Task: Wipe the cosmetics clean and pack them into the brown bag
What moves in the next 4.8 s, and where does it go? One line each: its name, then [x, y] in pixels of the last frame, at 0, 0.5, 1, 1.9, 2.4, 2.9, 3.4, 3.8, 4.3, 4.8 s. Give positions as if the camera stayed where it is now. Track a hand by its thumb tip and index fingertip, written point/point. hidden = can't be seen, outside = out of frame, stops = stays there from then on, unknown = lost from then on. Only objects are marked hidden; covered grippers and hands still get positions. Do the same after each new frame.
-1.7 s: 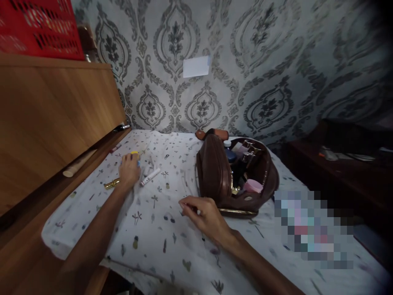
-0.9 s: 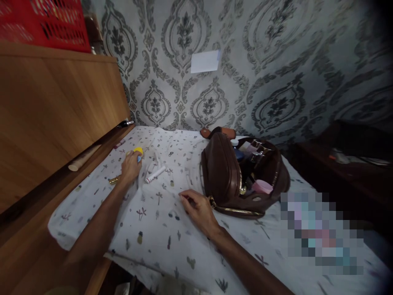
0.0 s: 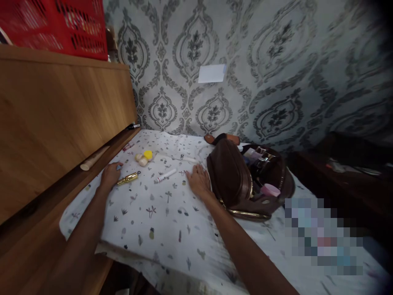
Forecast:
blue cloth: [118, 167] [153, 168] [175, 185] [169, 182] [180, 192] [182, 193] [181, 193] [175, 191] [174, 187] [188, 194]
white cosmetic tube: [166, 175] [166, 175] [185, 186] [182, 187] [186, 182] [192, 188] [192, 191] [189, 192] [187, 192] [185, 191]
left hand: [118, 170]/[123, 165] [152, 168]/[157, 164] [181, 188]/[181, 186] [177, 170]/[177, 178] [192, 187]/[191, 182] [192, 192]/[188, 196] [193, 193]/[188, 197] [187, 181]/[186, 187] [184, 178]/[180, 184] [194, 197]/[194, 185]
right hand: [187, 172]/[195, 166] [187, 175]/[185, 168] [189, 184]/[188, 180] [183, 193]/[184, 192] [183, 194]/[183, 192] [192, 187]/[192, 181] [194, 186]/[191, 189] [192, 189]/[187, 185] [189, 190]/[188, 189] [187, 194]/[188, 194]

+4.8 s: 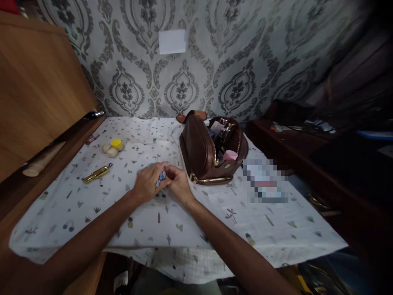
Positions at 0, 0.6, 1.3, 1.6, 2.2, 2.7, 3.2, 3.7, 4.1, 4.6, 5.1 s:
blue cloth: [160, 175] [139, 166] [145, 160] [163, 162] [193, 176] [203, 170] [203, 169] [201, 168] [202, 171] hidden hidden
white cosmetic tube: [154, 173] [152, 173] [152, 168] [166, 159] [253, 160] [236, 156] [218, 160] [212, 158] [215, 161] stops
left hand: [166, 176]/[166, 165] [141, 150]/[145, 158] [140, 141]/[147, 150] [166, 139]/[167, 146] [205, 173]/[217, 165] [208, 174]/[219, 170] [211, 173]/[218, 172] [209, 172]/[219, 169] [207, 175]/[220, 168] [175, 177]/[180, 172] [103, 169]/[101, 168]
right hand: [160, 175]/[161, 175] [153, 176]/[157, 176] [156, 178]/[158, 176] [170, 173]/[173, 171] [281, 163]/[272, 157] [257, 147]/[256, 144] [231, 147]/[232, 149] [231, 148]/[230, 158] [253, 148]/[246, 149] [211, 183]/[206, 186] [166, 191]/[165, 197]

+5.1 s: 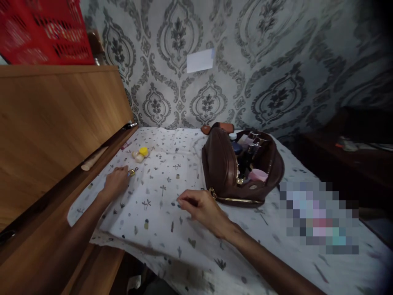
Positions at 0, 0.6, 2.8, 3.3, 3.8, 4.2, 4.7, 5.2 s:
blue cloth: hidden [156, 174] hidden [163, 149] [170, 153] [176, 157] [175, 171] [169, 179]
gold cosmetic tube: [130, 174] [159, 169] stops
dark pink lip gloss: [125, 146] [125, 146] [154, 142] [165, 145] [172, 150] [178, 154] [184, 166] [183, 180]
left hand: [130, 172]/[129, 171] [159, 171]/[158, 171] [154, 144]/[151, 143] [169, 144]/[165, 145] [175, 148]/[171, 148] [179, 154]/[181, 151] [178, 167]/[187, 167] [173, 175]/[183, 173]
right hand: [180, 201]/[177, 207] [175, 193]/[177, 198] [178, 197]/[177, 200] [177, 197]/[175, 199] [177, 196]/[177, 198] [178, 193]/[179, 197] [181, 190]/[181, 193] [186, 190]/[185, 178]

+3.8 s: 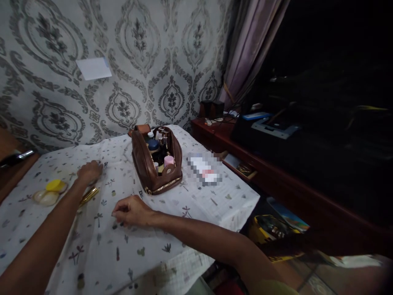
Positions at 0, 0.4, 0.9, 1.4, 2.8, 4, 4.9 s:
blue cloth: [98, 172] [107, 173] [107, 190] [99, 204] [112, 199] [116, 201] [116, 203]
dark pink lip gloss: [100, 167] [110, 169] [115, 180] [112, 198] [121, 197] [120, 196] [122, 200]
left hand: [103, 164]/[98, 165] [108, 169]/[111, 165] [109, 184]/[121, 178] [101, 197]/[114, 188] [109, 207]/[109, 187] [113, 204]/[122, 196] [116, 206]/[123, 201]
right hand: [112, 216]/[113, 219] [113, 213]/[115, 216] [116, 206]/[117, 210] [123, 203]/[119, 191] [123, 202]/[120, 190] [114, 202]/[118, 186] [129, 200]/[122, 197]

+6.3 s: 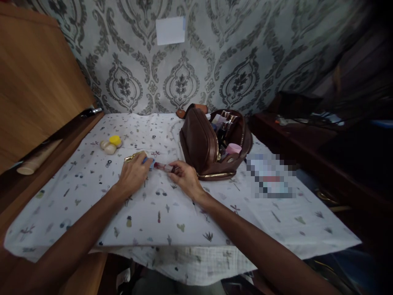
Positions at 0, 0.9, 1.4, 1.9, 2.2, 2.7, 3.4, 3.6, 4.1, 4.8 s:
blue cloth: [148, 161] [153, 166] [149, 165] [158, 169] [151, 165] [148, 165] [152, 166] [152, 166] [159, 168] [148, 165]
left hand: [146, 165]/[152, 163] [151, 171]/[155, 169] [145, 170]/[149, 169] [156, 172]/[160, 170] [148, 170]/[152, 169] [145, 170]/[148, 167] [148, 170]/[151, 169] [148, 171]/[151, 170] [155, 170]/[162, 166] [146, 169]/[151, 167]

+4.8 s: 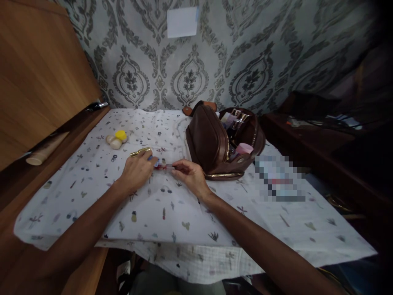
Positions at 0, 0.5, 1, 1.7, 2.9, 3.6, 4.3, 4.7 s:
blue cloth: [154, 161] [158, 165] [164, 171] [165, 164] hidden hidden hidden hidden
dark pink lip gloss: [165, 167] [166, 168] [171, 175] [170, 176] [203, 167] [257, 142] [242, 145] [247, 143]
left hand: [151, 165]/[156, 164] [152, 166]/[157, 166] [163, 172]/[168, 176] [158, 168]/[173, 168] unknown
right hand: [170, 170]/[172, 167] [170, 170]/[172, 160] [171, 168]/[172, 167] [165, 176]/[168, 168] [208, 173]/[207, 168] [258, 144]/[255, 139] [247, 150]/[236, 148] unknown

